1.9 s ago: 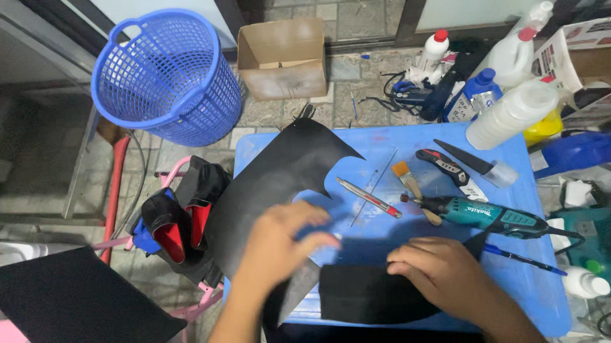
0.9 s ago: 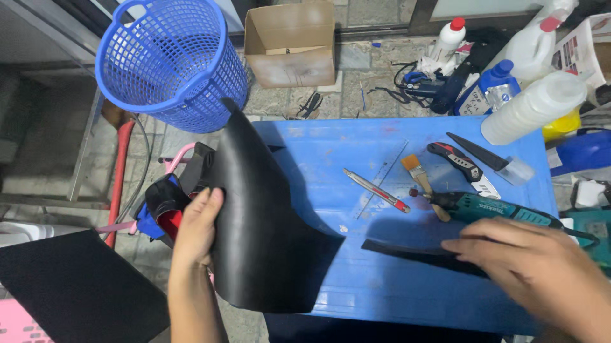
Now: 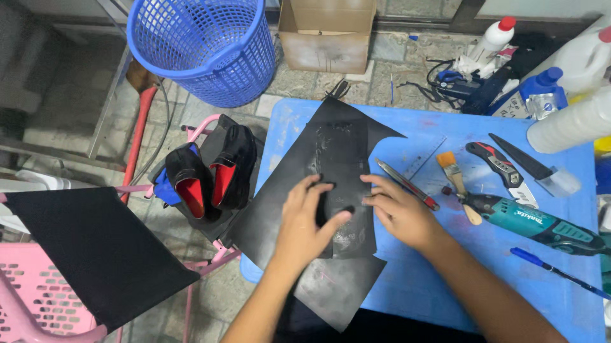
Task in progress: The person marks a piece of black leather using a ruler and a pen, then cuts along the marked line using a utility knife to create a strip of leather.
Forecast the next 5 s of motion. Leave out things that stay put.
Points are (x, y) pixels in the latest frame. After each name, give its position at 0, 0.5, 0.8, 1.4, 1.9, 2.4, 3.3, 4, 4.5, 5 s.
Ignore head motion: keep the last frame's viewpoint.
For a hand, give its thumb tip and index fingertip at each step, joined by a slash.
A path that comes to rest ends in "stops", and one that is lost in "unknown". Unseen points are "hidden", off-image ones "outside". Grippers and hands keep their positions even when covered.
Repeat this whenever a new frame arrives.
small black leather piece: (342, 186) (341, 186) (344, 179) (374, 163) (375, 174) (371, 174) (372, 174) stops
slim silver and red utility knife: (407, 184) (401, 184) (414, 193) (432, 209) (435, 206) (405, 208) (382, 203) (384, 205) (387, 207) (390, 209)
left hand: (344, 216)/(324, 188) (360, 232)/(310, 174) (349, 213)/(328, 163) (381, 202)/(374, 161) (376, 205)/(368, 189) (382, 208)/(374, 193) stops
right hand: (374, 206)/(370, 201) (397, 190)/(399, 172) (392, 205)/(399, 180) (403, 205)/(410, 180) (408, 218)/(424, 178) (406, 218)/(401, 197) (391, 216)/(383, 199) (397, 218)/(388, 200) (400, 220)/(392, 201) (406, 223)/(400, 205)

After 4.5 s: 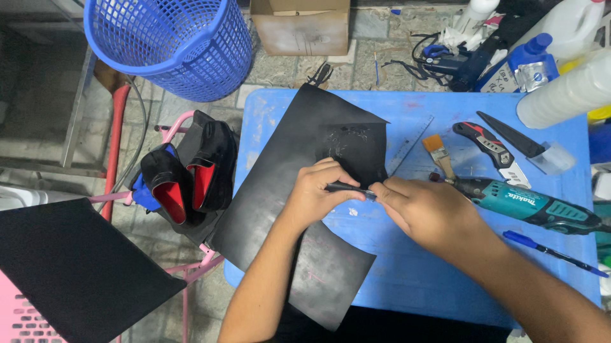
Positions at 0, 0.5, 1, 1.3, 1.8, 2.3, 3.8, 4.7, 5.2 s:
slim silver and red utility knife: (372, 194) (377, 196) (386, 197) (387, 196) (394, 200) (404, 200) (405, 204) (400, 197) (417, 204)
right hand: (385, 208)/(375, 189) (390, 210)/(384, 193) (402, 213)/(394, 195) (402, 212)/(395, 196) (409, 219)/(401, 201) (414, 217)/(411, 198) (415, 222)/(412, 204) (409, 211)/(406, 196) (422, 215)/(420, 199)

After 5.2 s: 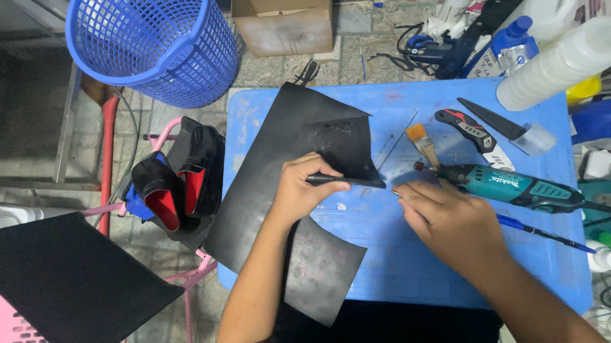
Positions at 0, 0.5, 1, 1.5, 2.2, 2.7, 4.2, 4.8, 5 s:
small black leather piece: (342, 152) (333, 175) (302, 224) (333, 226) (325, 208) (323, 197) stops
slim silver and red utility knife: (396, 193) (389, 188) (370, 154) (379, 172) (381, 172) (373, 165) (357, 183) stops
left hand: (347, 185)/(336, 176) (349, 204)/(323, 185) (344, 213)/(328, 185) (347, 215)/(332, 193) (336, 198)/(319, 171) (341, 170)/(321, 152) (338, 166)/(339, 152) stops
right hand: (402, 204)/(399, 188) (366, 181)/(366, 175) (344, 185)/(350, 183) (356, 178)/(348, 183) (343, 181)/(346, 146) (368, 172)/(366, 156) (352, 189)/(346, 168) (358, 198)/(352, 174) (360, 201)/(355, 177)

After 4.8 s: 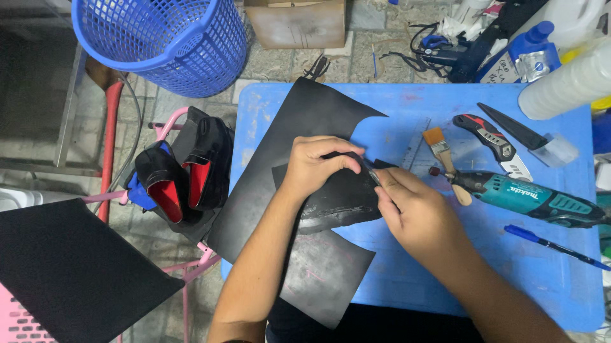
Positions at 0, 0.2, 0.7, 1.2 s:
small black leather piece: (337, 194) (337, 195) (350, 189) (343, 205)
slim silver and red utility knife: (376, 179) (377, 180) (431, 187) (383, 159)
left hand: (359, 164)/(358, 150) (359, 164)/(358, 150) (362, 179)/(365, 142) (370, 189)/(359, 155)
right hand: (377, 195)/(372, 170) (379, 198)/(375, 174) (402, 187)/(401, 174) (366, 165)/(365, 159)

